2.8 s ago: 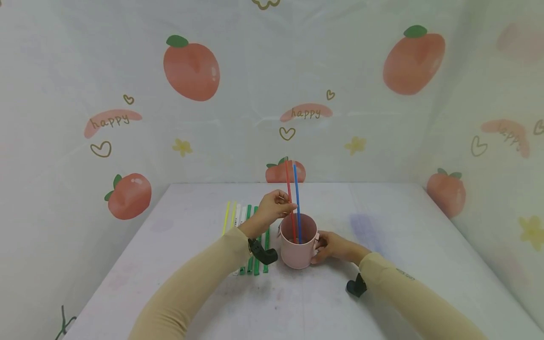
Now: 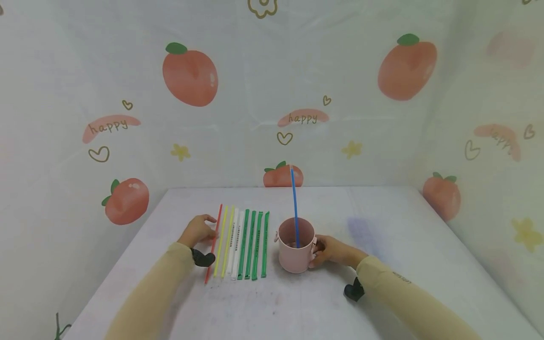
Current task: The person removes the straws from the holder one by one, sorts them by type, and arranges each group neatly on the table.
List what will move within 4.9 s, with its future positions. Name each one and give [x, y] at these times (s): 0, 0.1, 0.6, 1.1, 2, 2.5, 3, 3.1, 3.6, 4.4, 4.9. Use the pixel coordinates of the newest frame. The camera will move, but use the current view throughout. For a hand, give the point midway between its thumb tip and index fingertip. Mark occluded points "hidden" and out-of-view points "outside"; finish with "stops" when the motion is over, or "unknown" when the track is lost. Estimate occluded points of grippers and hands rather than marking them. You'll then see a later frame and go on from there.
blue straw: [296, 208] [296, 208] [296, 208] [296, 208] [296, 208] [296, 208] [296, 208] [296, 208] [296, 208] [295, 208] [286, 202]
left hand: [212, 230] [212, 232] [213, 232] [213, 233] [212, 231] [211, 223] [246, 203] [255, 202] [284, 206] [293, 211] [284, 200]

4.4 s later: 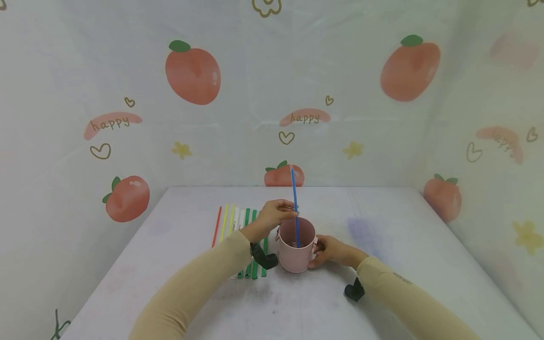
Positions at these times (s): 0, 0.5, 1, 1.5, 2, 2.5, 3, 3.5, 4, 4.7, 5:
blue straw: [296, 208] [288, 201] [265, 180] [232, 181] [221, 201] [214, 220] [208, 232] [207, 243] stops
left hand: [295, 211] [286, 199] [259, 172] [226, 173] [215, 193] [209, 208] [204, 221] [206, 231] stops

